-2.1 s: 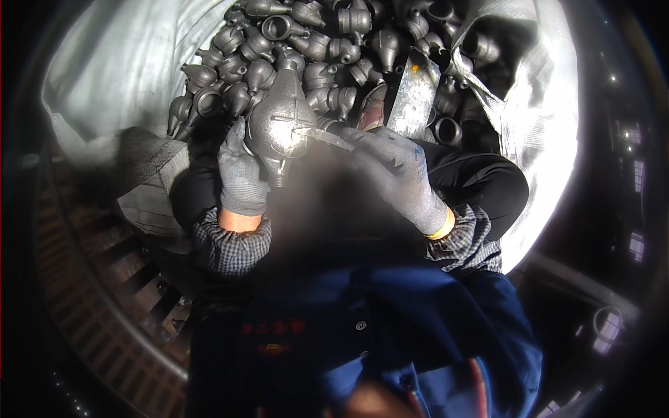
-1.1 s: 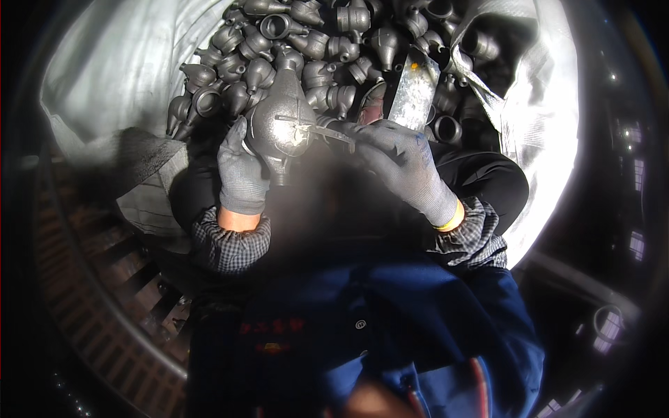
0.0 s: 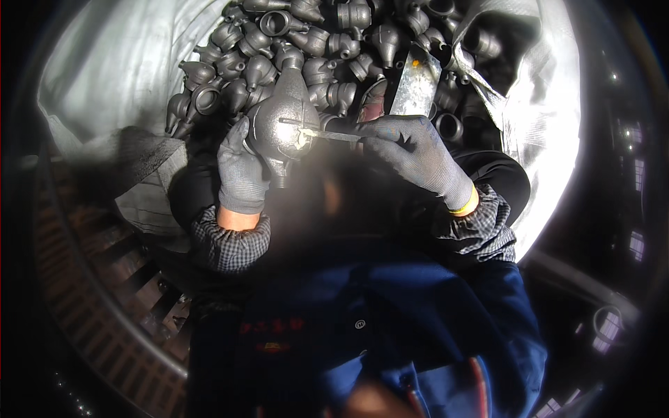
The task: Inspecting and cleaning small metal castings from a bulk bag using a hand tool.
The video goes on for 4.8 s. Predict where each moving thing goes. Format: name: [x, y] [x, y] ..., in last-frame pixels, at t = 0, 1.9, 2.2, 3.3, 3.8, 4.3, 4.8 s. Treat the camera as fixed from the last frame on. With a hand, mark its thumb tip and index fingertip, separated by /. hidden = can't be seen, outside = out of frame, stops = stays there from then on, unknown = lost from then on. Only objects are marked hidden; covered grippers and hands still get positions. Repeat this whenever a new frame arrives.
thin flat metal blade: [332, 135] [332, 139] [331, 144] [329, 148] [326, 158] [332, 147] [331, 149]
right hand: [370, 145]/[360, 135] [372, 149]/[362, 137] [372, 151]/[361, 139] [369, 155]/[357, 142] stops

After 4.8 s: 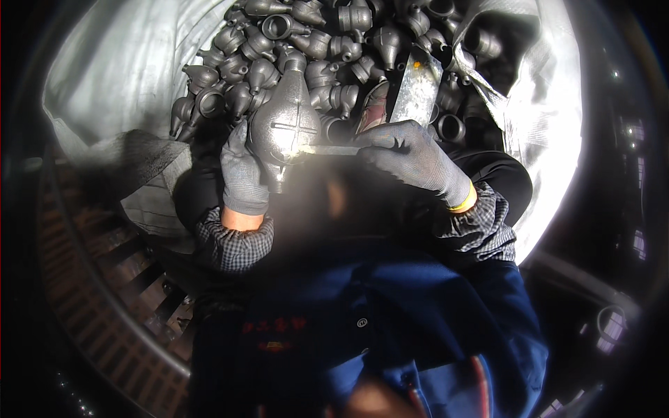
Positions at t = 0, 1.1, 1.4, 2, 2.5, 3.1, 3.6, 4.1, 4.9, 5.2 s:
bulb-shaped metal casting with cross rib: [286, 124] [286, 124] [287, 124] [280, 124] [280, 108] [309, 112] [296, 135] [267, 132] [277, 133] [279, 133]
thin flat metal blade: [332, 150] [325, 148] [325, 162] [349, 151] [373, 148] [421, 107] [409, 116] [350, 215] [344, 204] [343, 203]
left hand: [240, 127]/[254, 112] [242, 127]/[260, 111] [242, 128]/[261, 111] [235, 122]/[275, 101] [286, 136]/[242, 110] [307, 141]/[281, 105] [312, 140]/[290, 108] [288, 127]/[272, 102] [303, 128]/[290, 98] [288, 129]/[274, 97]
right hand: [371, 158]/[355, 147] [371, 153]/[354, 140] [373, 161]/[359, 150] [375, 182]/[352, 160] [395, 185]/[368, 161] [392, 156]/[359, 127] [391, 166]/[366, 131] [381, 237]/[368, 201] [375, 237]/[357, 201] [374, 236]/[355, 200]

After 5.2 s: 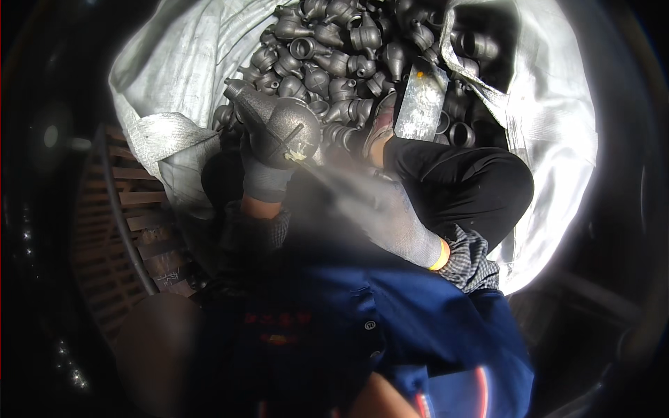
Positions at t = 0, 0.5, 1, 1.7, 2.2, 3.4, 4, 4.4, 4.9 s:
thin flat metal blade: [316, 172] [319, 171] [321, 167] [326, 166] [327, 164] [328, 164] [423, 93] [411, 100] [388, 114]
left hand: [288, 121]/[283, 99] [291, 124]/[287, 102] [295, 125]/[287, 102] [286, 120]/[281, 100] [304, 127]/[292, 99] [297, 130]/[286, 105] [308, 130]/[250, 93] [304, 139]/[297, 122] [302, 140]/[293, 124]
right hand: [342, 204]/[329, 173] [347, 203]/[332, 177] [356, 201]/[341, 176] [358, 194]/[342, 172] [361, 192]/[342, 170] [361, 192]/[338, 174] [429, 116]/[423, 103] [441, 105]/[441, 97] [441, 113]/[444, 117]

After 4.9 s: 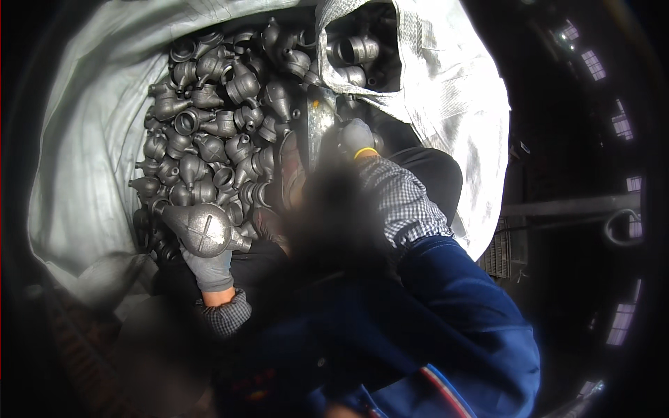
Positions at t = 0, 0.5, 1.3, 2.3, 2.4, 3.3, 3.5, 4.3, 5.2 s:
thin flat metal blade: [293, 171] [273, 208] [249, 261] [251, 255] [252, 255] [242, 246] [242, 243] [248, 248] [249, 251]
left hand: [223, 223]/[208, 212] [199, 225]/[199, 200] [160, 236]/[171, 208] [166, 230]/[177, 202] [166, 231]/[178, 202] [191, 237]/[192, 209] [168, 238]/[189, 206] [172, 239]/[186, 211] [158, 244]/[178, 212]
right hand: [341, 129]/[345, 130] [302, 225]/[279, 208] [289, 268]/[263, 255] [298, 263]/[270, 251] [297, 263]/[269, 251] [294, 245]/[256, 227] [293, 243]/[256, 226] [298, 245]/[259, 230] [292, 250]/[268, 238]

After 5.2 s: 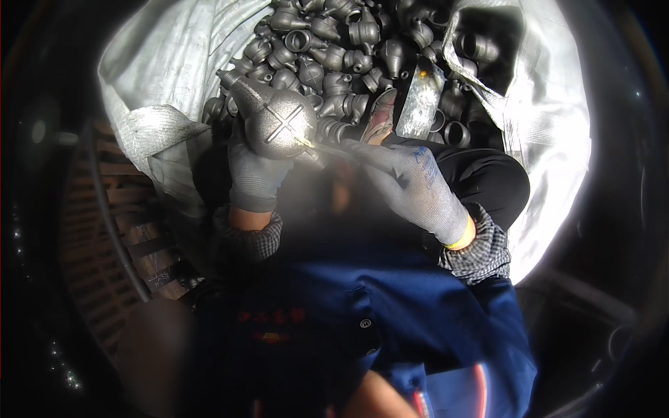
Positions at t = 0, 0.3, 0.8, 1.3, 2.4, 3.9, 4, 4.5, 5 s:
bulb-shaped metal casting with cross rib: [278, 120] [278, 120] [278, 121] [282, 121] [308, 135] [410, 129] [413, 121] [499, 178] [548, 251]
thin flat metal blade: [326, 148] [326, 148] [332, 152] [329, 160] [411, 94] [485, 116] [490, 112] [547, 219] [551, 264]
left hand: [234, 114]/[268, 95] [233, 116]/[271, 96] [240, 113]/[278, 90] [250, 116]/[282, 94] [319, 139]/[321, 113] [355, 149]/[348, 108] [344, 143]/[341, 111] [423, 131]/[440, 116] [472, 161]/[494, 141]
right hand: [367, 167]/[351, 145] [366, 167]/[350, 146] [374, 174]/[354, 153] [371, 174]/[350, 155] [377, 134]/[368, 104] [451, 114]/[436, 104] [453, 114]/[442, 105] [535, 223]/[528, 205] [541, 258]/[535, 241]

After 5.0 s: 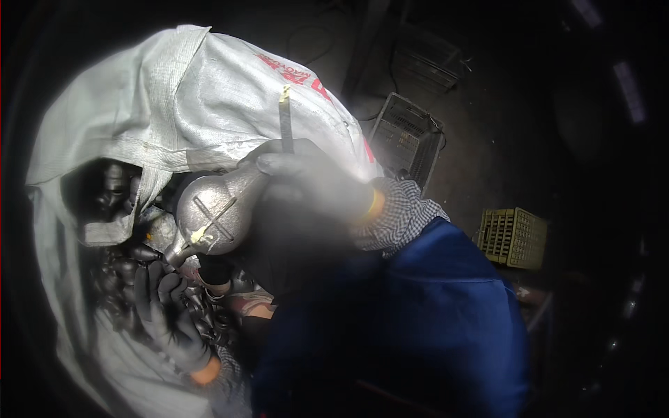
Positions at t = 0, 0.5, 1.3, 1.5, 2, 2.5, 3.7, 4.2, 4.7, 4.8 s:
bulb-shaped metal casting with cross rib: [216, 209] [395, 98] [389, 166] [389, 160] [407, 144] [407, 144] hidden hidden hidden hidden
thin flat metal blade: [285, 120] [441, 103] hidden hidden hidden hidden hidden [187, 280] hidden hidden
bulb-shaped metal casting: [140, 250] [140, 250] [140, 250] [140, 250] [140, 250] [140, 250] [140, 250] [150, 242] [138, 295] [142, 314]
left hand: [165, 305]/[145, 275] [145, 297]/[134, 277] unknown
right hand: [265, 159]/[248, 167] [417, 108]/[413, 108] [396, 178]/[396, 174] [396, 175]/[396, 170] [401, 188]/[400, 194] [379, 169]/[381, 171] [191, 295]/[187, 294] [197, 293]/[192, 292] [186, 288]/[183, 287] [178, 295]/[173, 292]

